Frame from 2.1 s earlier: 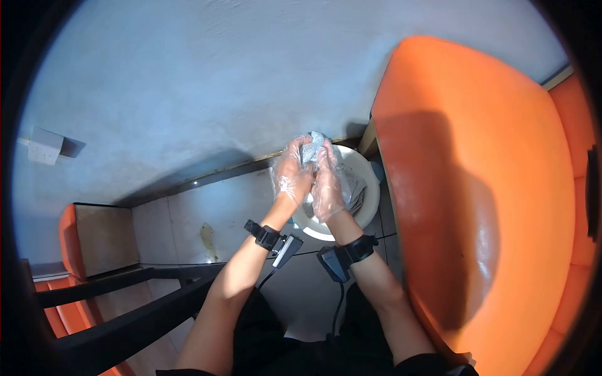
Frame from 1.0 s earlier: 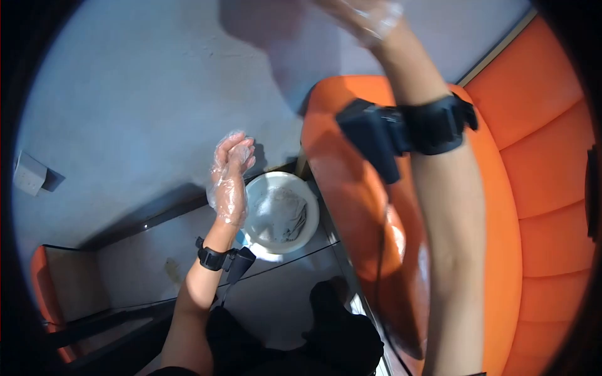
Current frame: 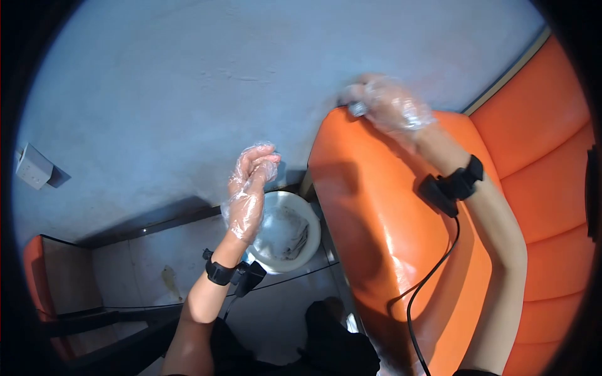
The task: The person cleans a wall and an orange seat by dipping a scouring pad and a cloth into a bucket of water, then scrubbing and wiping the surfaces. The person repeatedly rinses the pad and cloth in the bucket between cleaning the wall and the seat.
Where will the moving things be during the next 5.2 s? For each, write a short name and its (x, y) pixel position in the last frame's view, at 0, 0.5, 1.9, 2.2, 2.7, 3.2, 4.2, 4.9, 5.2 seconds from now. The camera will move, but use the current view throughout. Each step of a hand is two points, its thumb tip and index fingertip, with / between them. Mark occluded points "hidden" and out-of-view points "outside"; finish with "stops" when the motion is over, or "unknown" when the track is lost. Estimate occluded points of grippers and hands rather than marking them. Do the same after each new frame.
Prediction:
silver mesh scouring pad: (354, 101) (347, 109) (381, 97) (354, 114) (375, 101) (383, 88) (382, 70) (379, 53) (365, 83)
left hand: (265, 163)/(270, 149) (272, 165)/(277, 151) (351, 102)/(382, 90) (353, 121)/(355, 114) (358, 118)/(377, 111) (373, 114)/(389, 109) (358, 77)/(394, 70) (349, 66)/(388, 52) (353, 88)/(364, 70)
right hand: (359, 107)/(350, 101) (357, 104)/(351, 104) (402, 69)/(384, 68) (413, 78)/(400, 79) (401, 78)/(389, 78) (390, 92)/(384, 93) (413, 66)/(394, 59) (414, 62)/(398, 58) (403, 68)/(389, 66)

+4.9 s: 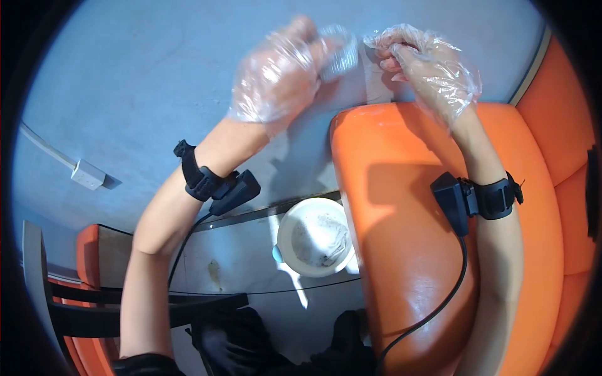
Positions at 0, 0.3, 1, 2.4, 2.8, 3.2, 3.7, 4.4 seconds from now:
silver mesh scouring pad: (339, 52) (338, 88) outside (128, 37) (121, 23) (134, 140) (102, 162) (77, 140)
left hand: (313, 74)/(345, 47) (325, 96)/(334, 74) (206, 147)/(196, 109) (166, 142)/(169, 125) (156, 144)/(159, 130) (135, 148)/(125, 128) (100, 161)/(90, 162) (85, 132)/(65, 130)
right hand: (396, 48)/(379, 48) (382, 59)/(369, 61) outside (146, 38)/(110, 43) (142, 27)/(108, 25) (148, 152)/(144, 130) (245, 105)/(246, 100) (290, 110)/(285, 110)

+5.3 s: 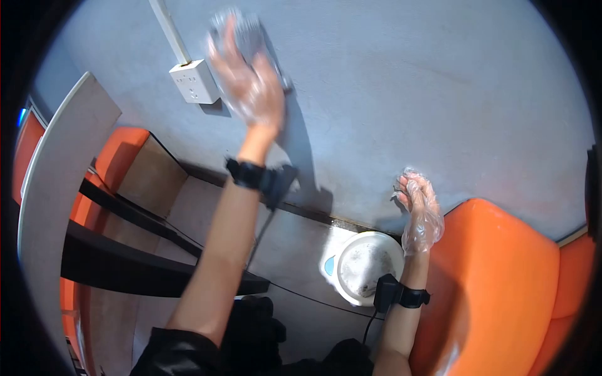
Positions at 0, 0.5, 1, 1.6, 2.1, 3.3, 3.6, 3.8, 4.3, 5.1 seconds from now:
silver mesh scouring pad: (245, 39) (339, 70) (386, 199) (440, 183) (378, 249) hidden hidden (354, 258) stops
white cloth: (379, 282) (379, 282) (379, 282) (379, 282) (379, 282) (379, 282) (379, 282) (361, 280) (364, 277) (361, 262)
left hand: (261, 58)/(230, 21) (322, 48)/(322, 1) (375, 203)/(393, 208) (425, 192)/(446, 196) (374, 256)/(382, 235) (334, 253)/(333, 245) (331, 255)/(329, 246) (335, 255)/(333, 246) (336, 250)/(334, 237) (366, 251)/(367, 250)
right hand: (412, 181)/(410, 174) (437, 189)/(429, 186) (438, 202)/(433, 198) (430, 211)/(423, 209) (383, 240)/(384, 237) (355, 261)/(358, 250) (363, 256)/(370, 249) (373, 273)/(377, 271) (376, 264)/(381, 265) (379, 248)/(378, 245)

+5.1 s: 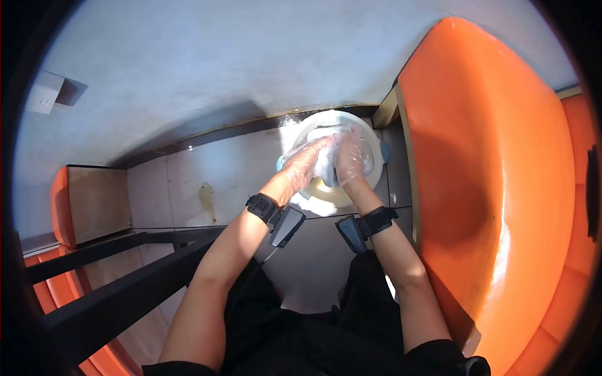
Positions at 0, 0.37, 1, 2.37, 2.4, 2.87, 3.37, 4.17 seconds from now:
white cloth: (326, 155) (328, 152) (330, 151) (334, 130) (335, 129) (321, 124) hidden (308, 73)
left hand: (330, 138)/(332, 136) (323, 136)/(319, 134) (333, 135)/(327, 134) (322, 119)/(312, 116) (323, 118)/(313, 115) (316, 101)/(333, 98) unknown
right hand: (346, 128)/(344, 125) (338, 135)/(327, 136) (344, 132)/(347, 132) (350, 110)/(353, 109) (352, 107)/(355, 108) (333, 124)/(332, 98) (386, 94)/(365, 76) (383, 92)/(361, 87)

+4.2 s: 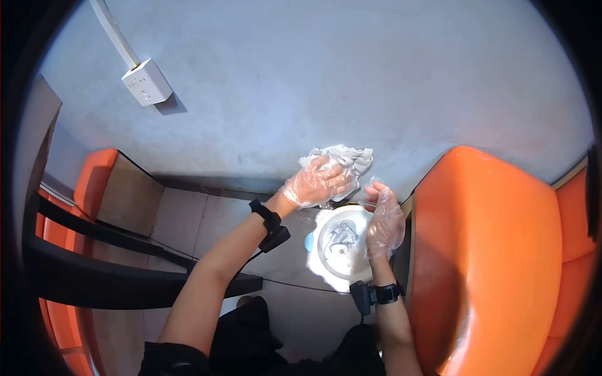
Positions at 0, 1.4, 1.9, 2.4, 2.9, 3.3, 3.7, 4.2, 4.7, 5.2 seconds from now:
white cloth: (340, 167) (285, 186) (234, 170) (376, 183) (362, 176) (352, 54) (284, 136) (300, 166) (219, 116) (344, 175)
left hand: (331, 184)/(352, 180) (283, 197)/(292, 185) (238, 164)/(223, 170) (382, 190)/(366, 174) (341, 171)/(348, 171) (289, 185)/(298, 184) (282, 206)/(286, 204) (283, 221)/(284, 218) (286, 223)/(287, 220) (314, 219)/(314, 214)
right hand: (388, 189)/(375, 184) (398, 191)/(386, 188) (391, 191)/(377, 190) (391, 190)/(387, 187) (362, 183)/(386, 165) (362, 107)/(358, 90) (289, 154)/(268, 144) (296, 180)/(288, 166) (220, 137)/(208, 122) (347, 199)/(332, 183)

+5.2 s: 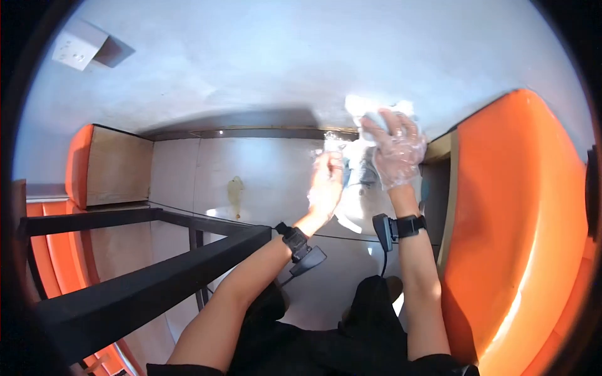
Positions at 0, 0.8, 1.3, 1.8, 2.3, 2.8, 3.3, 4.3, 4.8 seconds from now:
silver mesh scouring pad: hidden (332, 170) (348, 172) (348, 170) (349, 174) (354, 179) (339, 173) (355, 160) (365, 61)
white cloth: (378, 115) (408, 139) (392, 157) (377, 163) (405, 163) (397, 164) (394, 164) (385, 167) (393, 164)
left hand: (338, 164)/(337, 157) (328, 176)/(336, 163) (340, 172)/(337, 174) (355, 159)/(365, 161) (352, 170)/(355, 164) (356, 170)/(360, 170) (347, 159)/(350, 161) (357, 177)/(357, 154) (348, 92)/(357, 57)
right hand: (380, 143)/(364, 124) (402, 157)/(412, 136) (389, 171)/(396, 156) (370, 174)/(383, 157) (403, 171)/(413, 153) (397, 172)/(411, 155) (392, 173)/(405, 154) (384, 174)/(391, 161) (392, 169)/(399, 159)

